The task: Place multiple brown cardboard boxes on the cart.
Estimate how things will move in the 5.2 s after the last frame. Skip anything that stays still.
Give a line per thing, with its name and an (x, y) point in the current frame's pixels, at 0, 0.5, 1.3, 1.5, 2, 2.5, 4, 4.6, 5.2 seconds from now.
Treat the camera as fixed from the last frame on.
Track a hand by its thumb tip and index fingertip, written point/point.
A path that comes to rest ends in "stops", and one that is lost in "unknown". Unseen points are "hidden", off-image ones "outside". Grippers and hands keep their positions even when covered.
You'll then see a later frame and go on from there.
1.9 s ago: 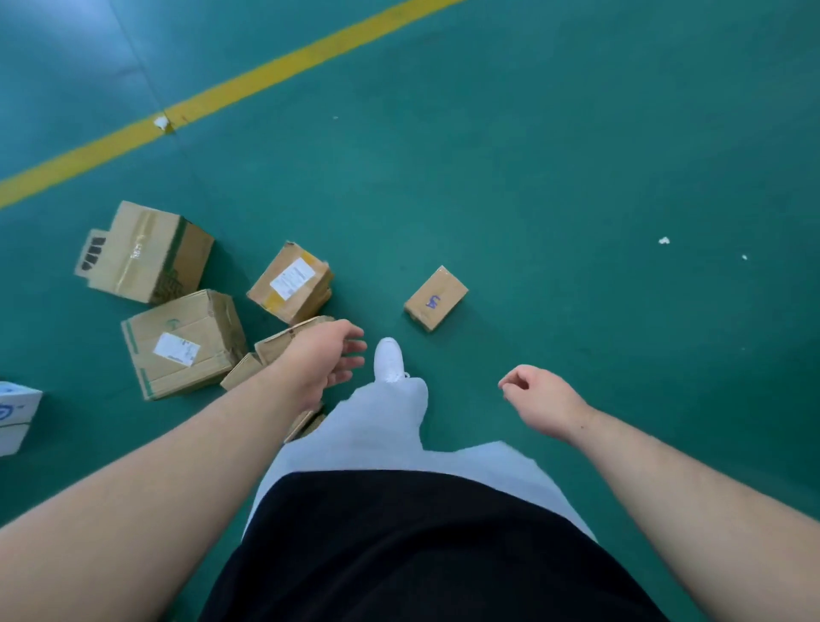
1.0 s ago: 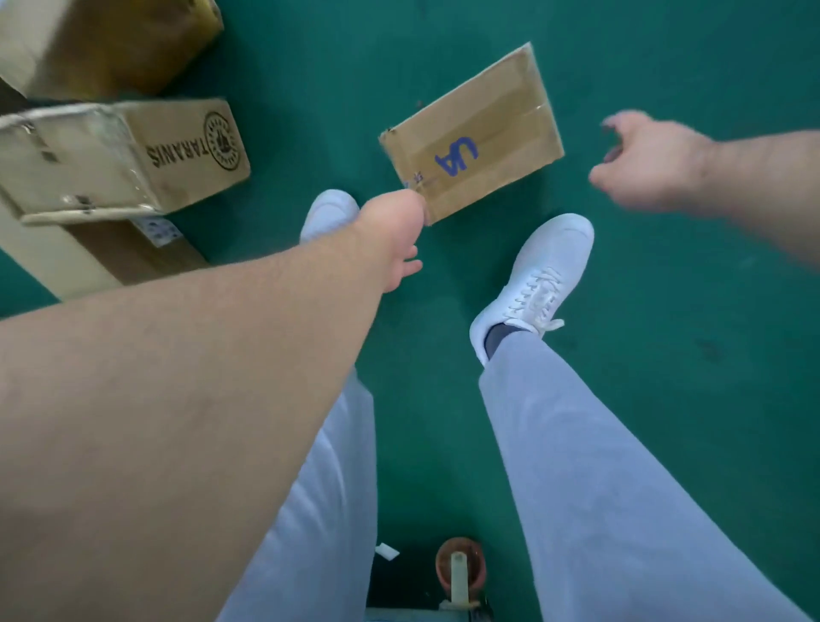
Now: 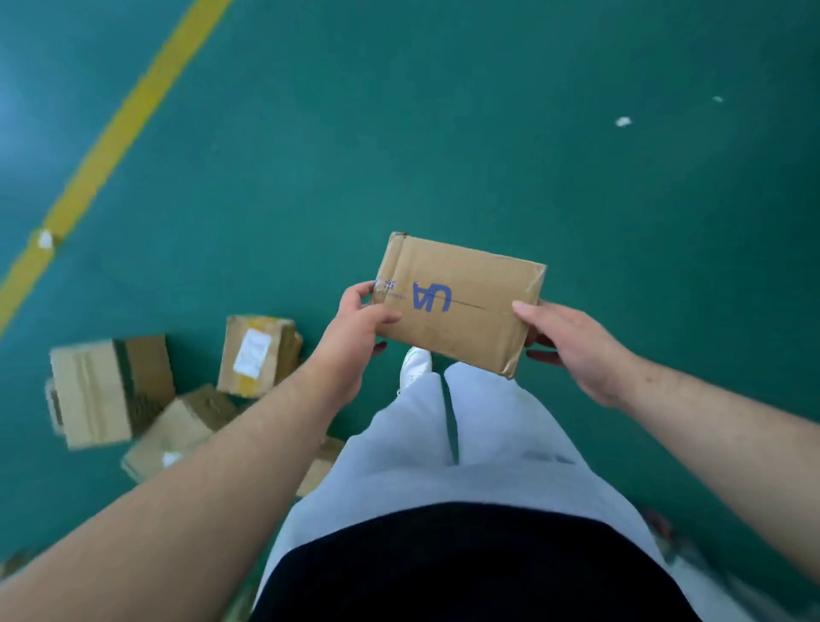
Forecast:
small brown box marked UA: (457, 303) outside outside outside outside outside outside outside outside
left hand: (398, 317)/(390, 287) outside outside outside outside outside outside outside outside
right hand: (513, 306)/(501, 319) outside outside outside outside outside outside outside outside

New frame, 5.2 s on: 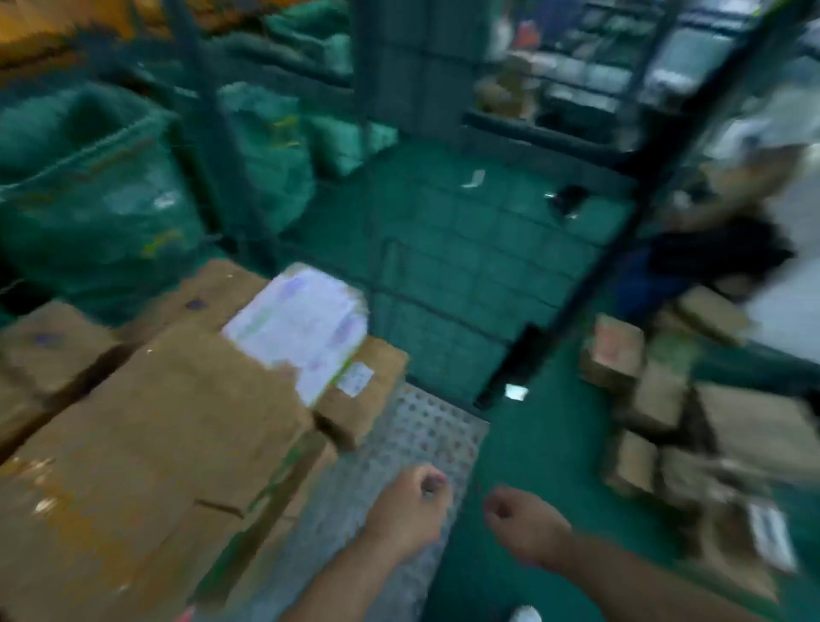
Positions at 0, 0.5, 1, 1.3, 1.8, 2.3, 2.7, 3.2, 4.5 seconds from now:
left hand: (449, 484)/(446, 489) outside outside outside outside outside outside outside outside
right hand: (489, 511)/(488, 525) outside outside outside outside outside outside outside outside

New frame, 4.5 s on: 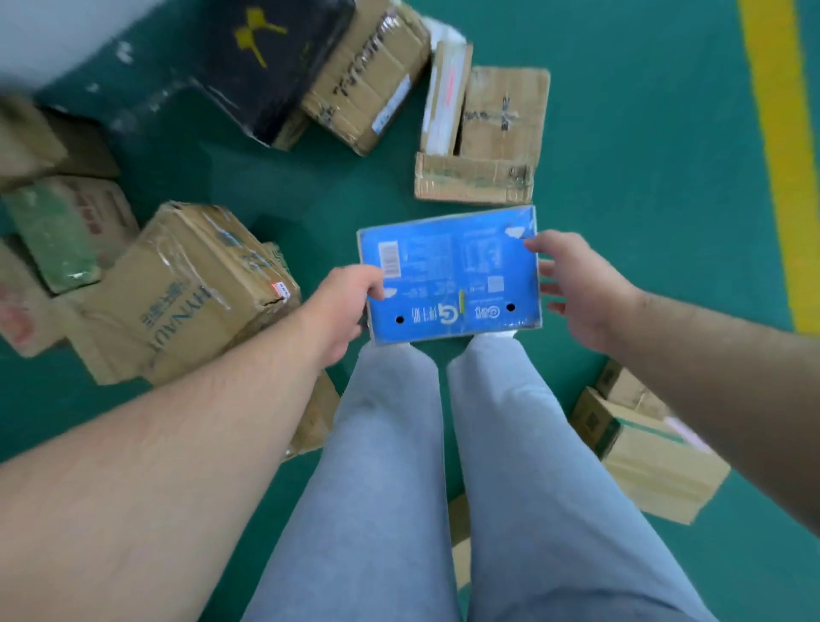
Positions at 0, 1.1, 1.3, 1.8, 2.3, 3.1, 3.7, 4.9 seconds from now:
blue and white milk carton box: (450, 274) outside outside outside outside outside outside outside
left hand: (390, 299)/(393, 289) outside outside outside outside outside outside outside
right hand: (523, 248)/(519, 253) outside outside outside outside outside outside outside

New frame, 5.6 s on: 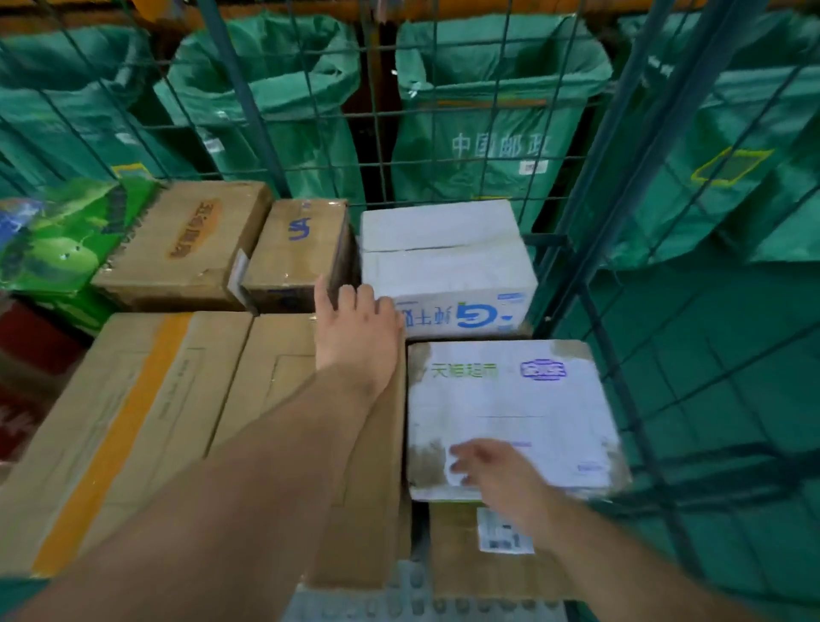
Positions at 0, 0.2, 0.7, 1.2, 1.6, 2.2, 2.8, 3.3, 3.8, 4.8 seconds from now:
left hand: (393, 316)/(377, 313) (418, 423)/(407, 409) outside unknown
right hand: (465, 463)/(451, 467) (462, 557)/(457, 572) outside unknown

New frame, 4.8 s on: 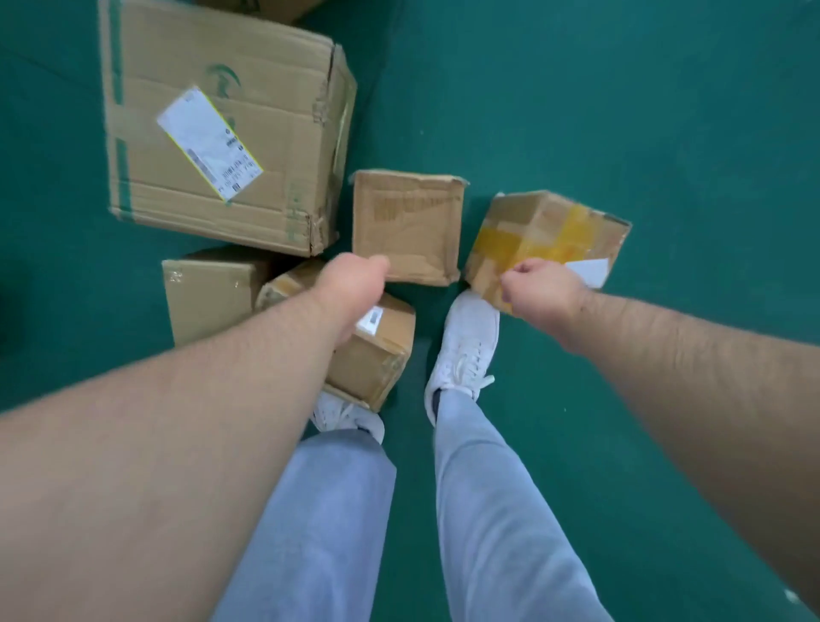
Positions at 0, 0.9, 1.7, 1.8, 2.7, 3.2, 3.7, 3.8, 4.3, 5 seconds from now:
brown TARANIS box: (359, 344) (354, 402) hidden hidden outside outside outside outside outside outside
left hand: (381, 264)/(374, 272) (269, 331)/(276, 350) unknown
right hand: (509, 280)/(497, 282) (442, 380)/(433, 414) unknown

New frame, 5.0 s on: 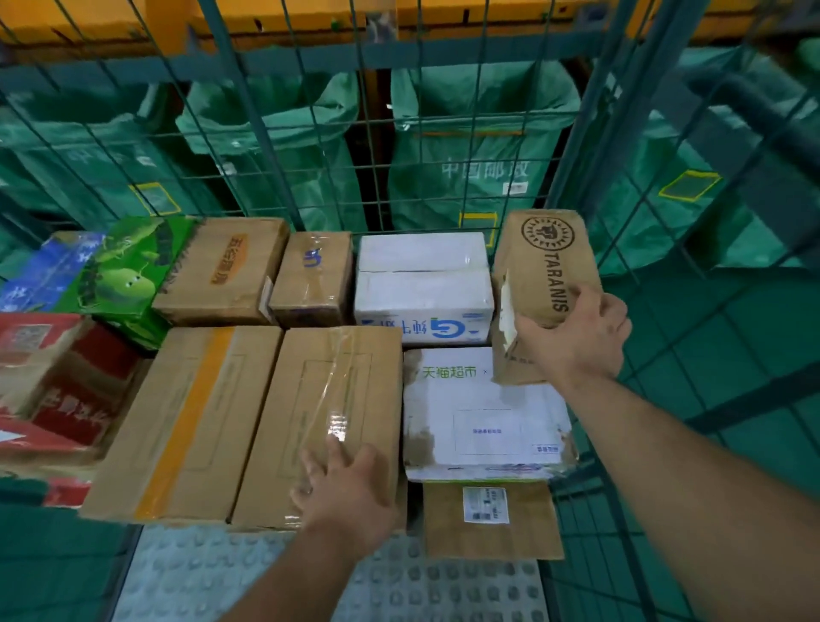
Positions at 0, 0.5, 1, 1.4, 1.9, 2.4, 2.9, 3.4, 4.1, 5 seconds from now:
brown TARANIS box: (545, 292) (529, 271) (526, 265) (529, 272) (529, 272) hidden hidden hidden hidden hidden
left hand: (386, 506)/(376, 459) (383, 495)/(374, 457) (393, 496)/(378, 466) (390, 519)/(361, 453) outside unknown
right hand: (524, 318)/(578, 289) (501, 310)/(539, 286) (510, 297)/(541, 263) (461, 568)/(443, 587) outside unknown

